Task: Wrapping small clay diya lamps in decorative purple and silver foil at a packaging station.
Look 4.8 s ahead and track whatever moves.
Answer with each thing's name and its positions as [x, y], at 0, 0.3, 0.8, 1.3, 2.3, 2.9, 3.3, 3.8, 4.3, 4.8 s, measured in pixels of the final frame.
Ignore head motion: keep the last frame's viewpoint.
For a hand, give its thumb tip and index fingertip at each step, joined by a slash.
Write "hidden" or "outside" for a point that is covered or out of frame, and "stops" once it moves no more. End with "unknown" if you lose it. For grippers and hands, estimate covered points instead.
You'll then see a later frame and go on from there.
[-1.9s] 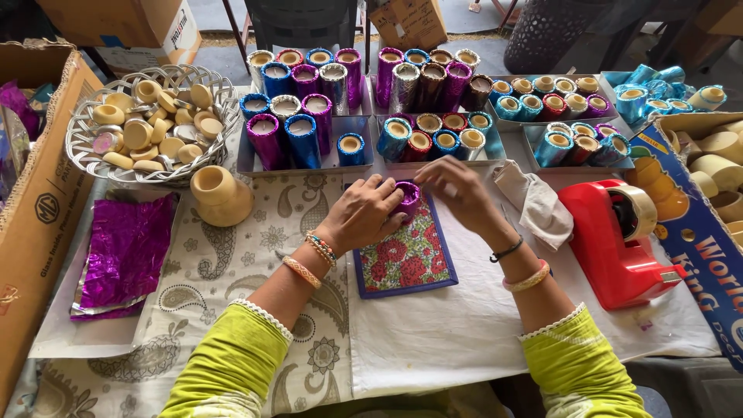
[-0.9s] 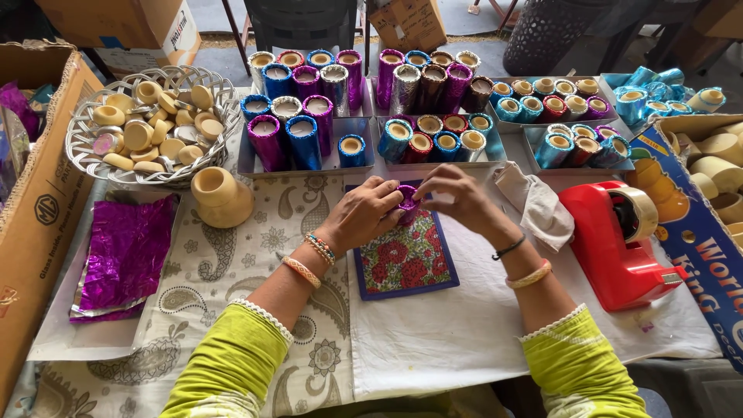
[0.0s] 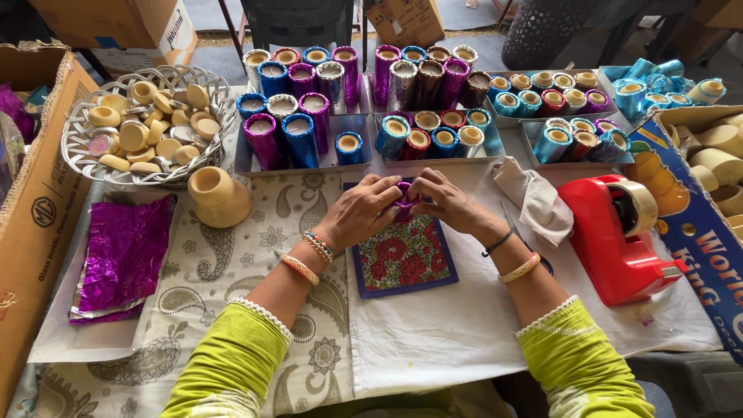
left hand: [397, 211]/[398, 192] [398, 213]/[397, 185] [395, 212]/[396, 196] [388, 196]/[390, 181] [402, 189]/[400, 186] [397, 195]/[394, 187] [389, 200]/[396, 180] stops
right hand: [412, 212]/[411, 196] [412, 221]/[411, 192] [412, 212]/[408, 201] [411, 214]/[408, 200] [408, 187]/[410, 182] [404, 196]/[410, 186] [404, 186]/[413, 181] [409, 207]/[400, 194] [415, 197]/[408, 182] [412, 200]/[407, 192]

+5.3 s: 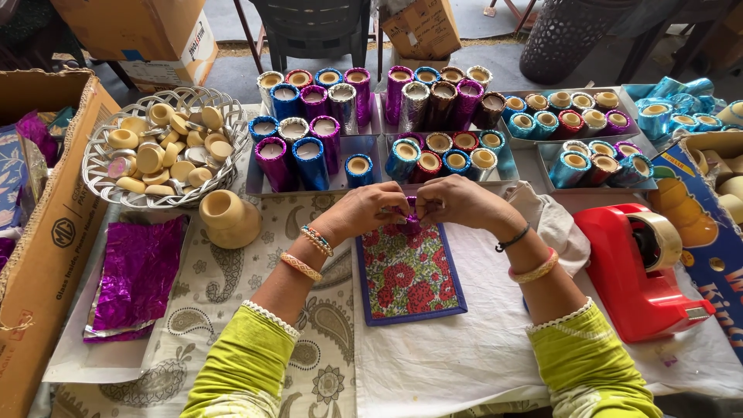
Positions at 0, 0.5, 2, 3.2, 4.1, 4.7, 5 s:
left hand: [401, 222]/[406, 211] [401, 222]/[407, 210] [409, 207]/[399, 202] [403, 208]/[397, 201] [396, 204]/[394, 196] [140, 151]/[131, 143] [145, 169]/[133, 156]
right hand: [422, 223]/[423, 212] [422, 221]/[418, 211] [424, 207]/[420, 197] [425, 229]/[404, 203] [407, 236]/[397, 211] stops

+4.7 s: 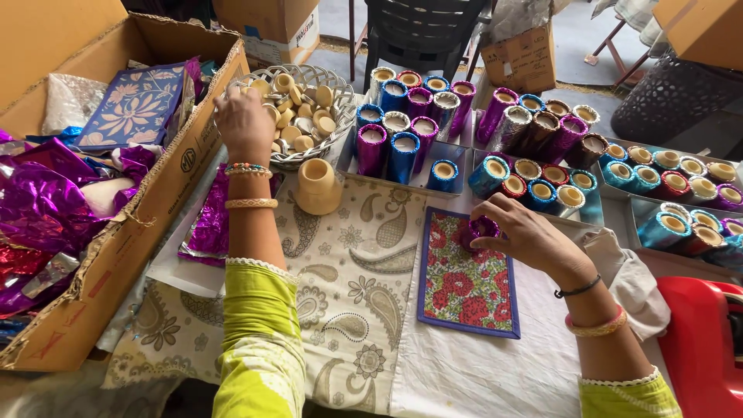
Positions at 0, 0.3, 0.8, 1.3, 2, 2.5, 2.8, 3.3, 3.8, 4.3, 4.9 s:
small round diya insert: hidden hidden hidden [350, 85] [496, 212] [499, 210] [514, 208] [515, 207] [490, 223] stops
off-white wiping cloth: [625, 284] [625, 284] [625, 284] [622, 286] [620, 288] [528, 256] [534, 274] [585, 249] [606, 291] [650, 303] [650, 303]
left hand: [259, 108]/[254, 101] [255, 125]/[249, 112] [257, 112]/[247, 111] [350, 90]/[341, 87] [498, 229]/[509, 205] [512, 231]/[518, 194] [516, 226]/[525, 190] [514, 225]/[525, 187] [486, 234]/[490, 215] [480, 228]/[489, 223] [483, 236]/[497, 232]
right hand: [471, 247]/[474, 216] [474, 246]/[476, 218] [478, 244]/[478, 219] [529, 211]/[538, 198] [598, 245]/[607, 238] [509, 229]/[511, 211] [523, 232]/[524, 226] [577, 206]/[571, 209] [602, 239]/[597, 244] [568, 218]/[556, 217] [514, 239]/[505, 228]

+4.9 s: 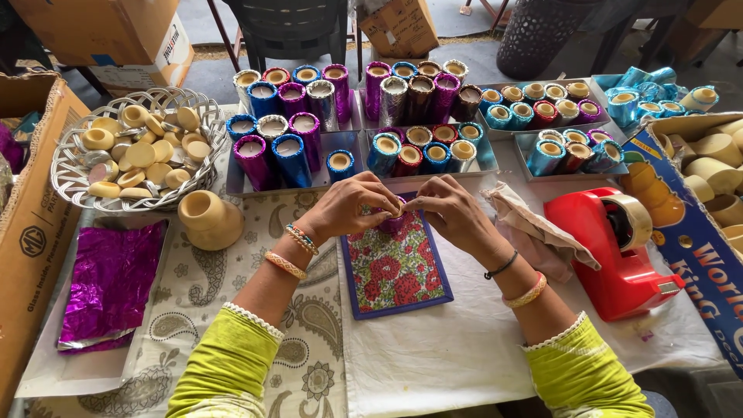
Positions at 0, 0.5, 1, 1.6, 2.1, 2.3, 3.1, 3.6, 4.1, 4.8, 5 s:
purple foil-wrapped cylinder: [391, 218] [392, 214] [390, 215] [347, 123] hidden hidden hidden [335, 143] stops
small round diya insert: [395, 208] [393, 207] [390, 210] [346, 119] hidden hidden hidden [335, 137] stops
left hand: [388, 220]/[398, 212] [382, 224]/[395, 178] [394, 231]/[409, 182] [353, 134]/[355, 89] [347, 134]/[350, 97] [345, 136]/[346, 99] [368, 139]/[363, 142] [399, 277]/[402, 236] stops
right hand: [417, 214]/[405, 206] [438, 191]/[430, 182] [428, 202]/[424, 196] [423, 204]/[419, 197] [421, 206]/[418, 197] [422, 205]/[418, 198] [421, 204]/[417, 197] [440, 192]/[439, 187] [694, 158]/[720, 147] [728, 207]/outside outside

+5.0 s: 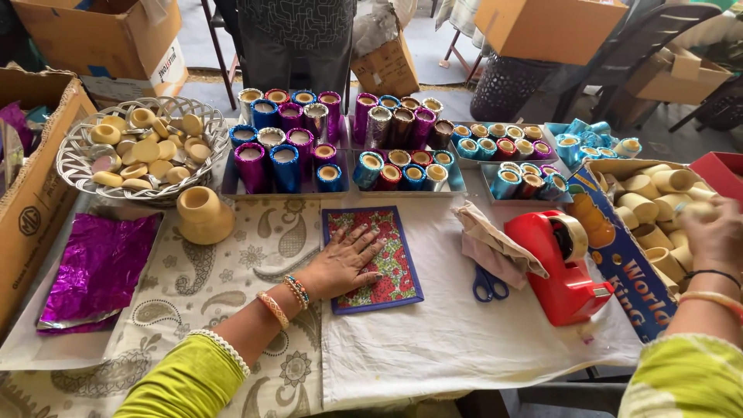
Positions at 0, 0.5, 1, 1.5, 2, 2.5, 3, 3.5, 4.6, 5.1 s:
beige holder with blue foil scrap: [699, 212] [419, 223] [370, 239] [370, 242] [373, 241] [373, 243] [371, 238] [369, 235] [370, 239] [376, 243]
left hand: [378, 277]/[381, 240] [391, 267]/[385, 210] [377, 256]/[370, 222] [375, 257]/[370, 231] [375, 257]/[371, 229] [377, 257]/[373, 229] [376, 255]/[372, 225] [375, 250]/[365, 220] [380, 253]/[377, 216] [388, 264]/[388, 228]
right hand: [685, 210]/[710, 208] [427, 225]/[419, 206] [374, 256]/[370, 225] [377, 248]/[378, 238] [383, 245]/[386, 234] [384, 247]/[387, 240] [392, 230]/[395, 227] [381, 235]/[387, 229] [387, 239]/[384, 231] [395, 245]/[391, 239]

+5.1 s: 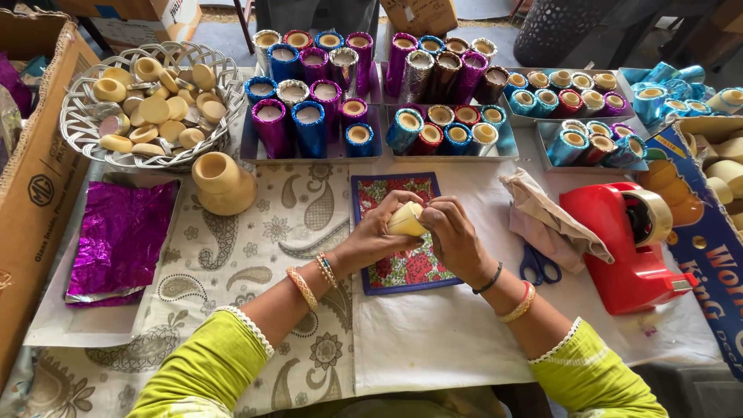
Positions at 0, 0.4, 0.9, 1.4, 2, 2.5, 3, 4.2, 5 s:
beige holder with blue foil scrap: [406, 219] [401, 214] [369, 182] [395, 212] [396, 216] [397, 214] [437, 196] [712, 156] [712, 156]
plain beige cup-shaped holder: hidden hidden hidden hidden hidden hidden hidden outside [400, 219]
left hand: [419, 242]/[420, 203] [413, 231]/[406, 190] [378, 191]/[371, 161] [411, 232]/[400, 193] [404, 236]/[401, 197] [403, 231]/[396, 194] [413, 237]/[398, 189] [399, 237]/[401, 220] [408, 242]/[415, 202]
right hand: [427, 221]/[423, 215] [412, 224]/[411, 210] [448, 207]/[449, 206] [411, 227]/[420, 215] [410, 233]/[412, 224] [413, 228]/[413, 220] [461, 192]/[467, 186] [732, 229]/outside [421, 238]/[420, 196]

